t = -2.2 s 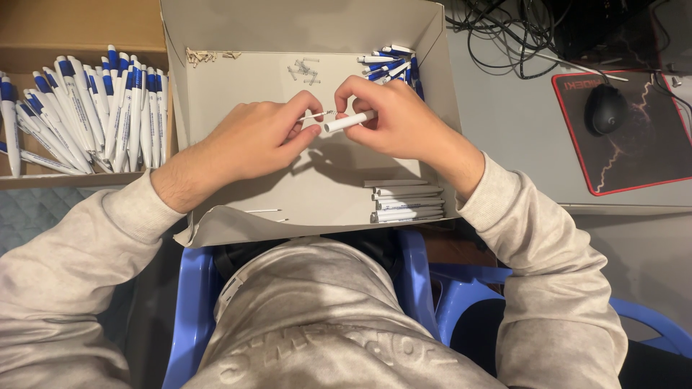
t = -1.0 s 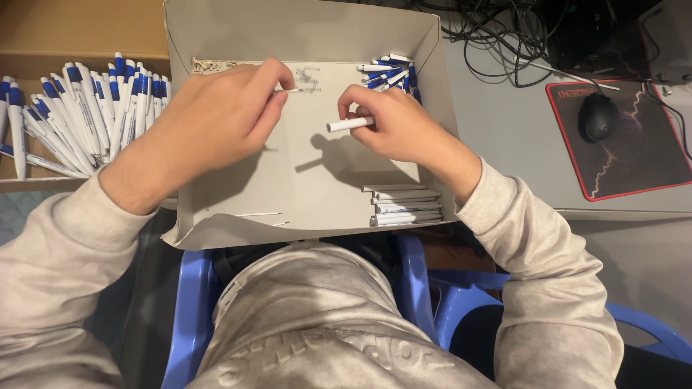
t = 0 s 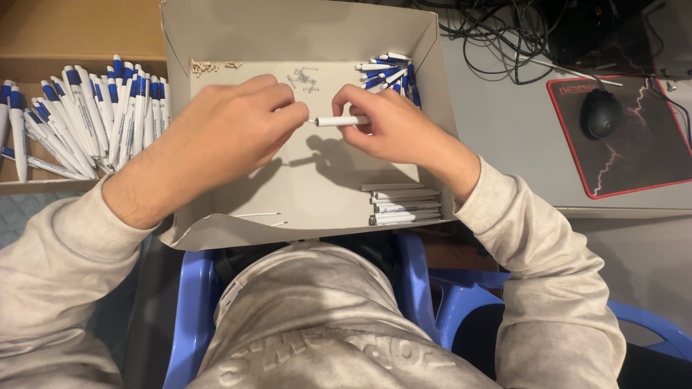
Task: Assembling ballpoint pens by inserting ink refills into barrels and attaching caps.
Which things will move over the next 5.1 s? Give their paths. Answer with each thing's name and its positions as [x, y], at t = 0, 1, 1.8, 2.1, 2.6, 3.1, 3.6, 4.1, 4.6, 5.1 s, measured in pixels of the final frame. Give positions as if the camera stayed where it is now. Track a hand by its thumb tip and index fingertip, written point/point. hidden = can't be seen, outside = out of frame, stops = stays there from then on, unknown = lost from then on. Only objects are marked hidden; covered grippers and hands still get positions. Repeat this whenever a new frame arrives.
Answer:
white pen barrel: [343, 121] [338, 137] [341, 149] [341, 148] [341, 151] [342, 153] stops
left hand: [274, 116]/[274, 127] [271, 68]/[281, 43] [212, 62]/[220, 67] [223, 65]/[223, 68] [256, 67]/[261, 63] [334, 141]/[349, 139] [337, 139]/[341, 139] [334, 139]/[341, 141] [333, 143]/[341, 145] [333, 144]/[341, 147]
right hand: [352, 129]/[343, 121] [333, 152]/[351, 156] [337, 165]/[337, 167] [338, 165]/[339, 167] [338, 167]/[335, 168] [338, 169]/[336, 168] [336, 169]/[341, 173] [336, 170]/[337, 170] [335, 170]/[344, 174] [336, 172]/[357, 171]

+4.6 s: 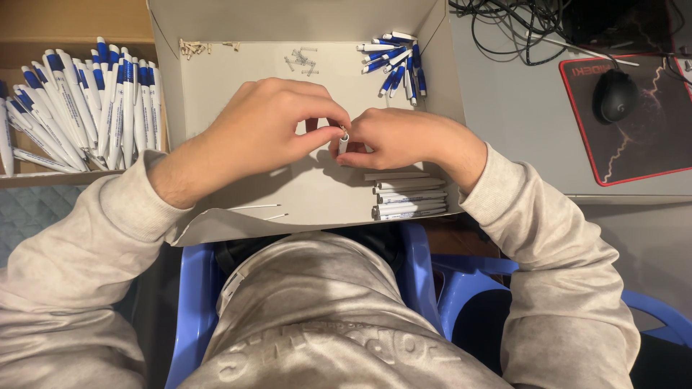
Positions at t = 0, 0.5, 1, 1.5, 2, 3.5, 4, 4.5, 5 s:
white pen barrel: [343, 145] [343, 146] [343, 149] [344, 153] [341, 150] [320, 143] [319, 145] [321, 143] [312, 111]
blue pen cap with white clip: hidden hidden hidden hidden hidden [344, 110] [334, 119] [336, 121] [366, 106]
left hand: [336, 132]/[345, 134] [336, 134]/[345, 136] [336, 142]/[347, 142] [340, 139]/[335, 139] [340, 138]/[339, 135] [323, 134]/[325, 129] [320, 133]/[326, 135] [321, 146]/[318, 142] [311, 118]/[315, 106]
right hand: [338, 160]/[348, 164] [339, 162]/[361, 160] [341, 162]/[343, 162] [350, 169]/[355, 158] [383, 81]/[369, 68] [348, 101]/[346, 99] [336, 114]/[335, 109] [337, 116]/[336, 108] [378, 113]/[367, 98]

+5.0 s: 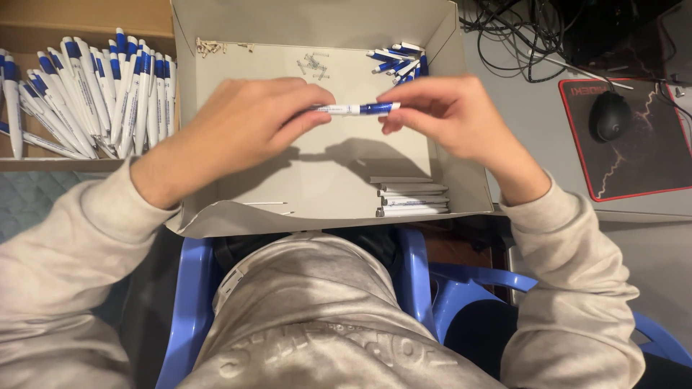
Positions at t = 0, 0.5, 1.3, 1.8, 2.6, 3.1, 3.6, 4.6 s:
white pen barrel: [324, 110] [309, 120] [315, 120] stops
blue pen cap with white clip: [377, 108] [367, 119] [372, 118] [375, 119] [377, 117] [375, 119] stops
left hand: [323, 117]/[327, 106] [296, 130]/[299, 113] [298, 125]/[310, 117] [301, 127]/[310, 120] [294, 122]/[312, 116] stops
right hand: [389, 116]/[379, 100] [380, 125]/[372, 117] [392, 119]/[388, 120] [392, 114]/[394, 134] [393, 125]/[388, 113] [393, 121]/[386, 124] stops

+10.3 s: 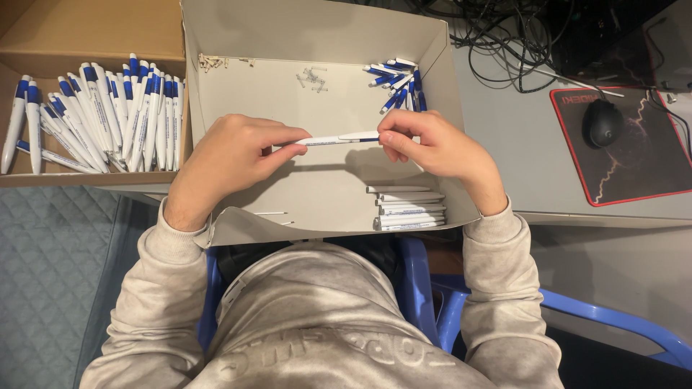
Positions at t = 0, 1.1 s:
white pen barrel: [318, 140] [94, 54]
blue pen cap with white clip: [369, 137] [86, 5]
left hand: [299, 144]/[315, 138] [109, 86]/[99, 96]
right hand: [385, 135]/[379, 147] [390, 167]/[387, 170]

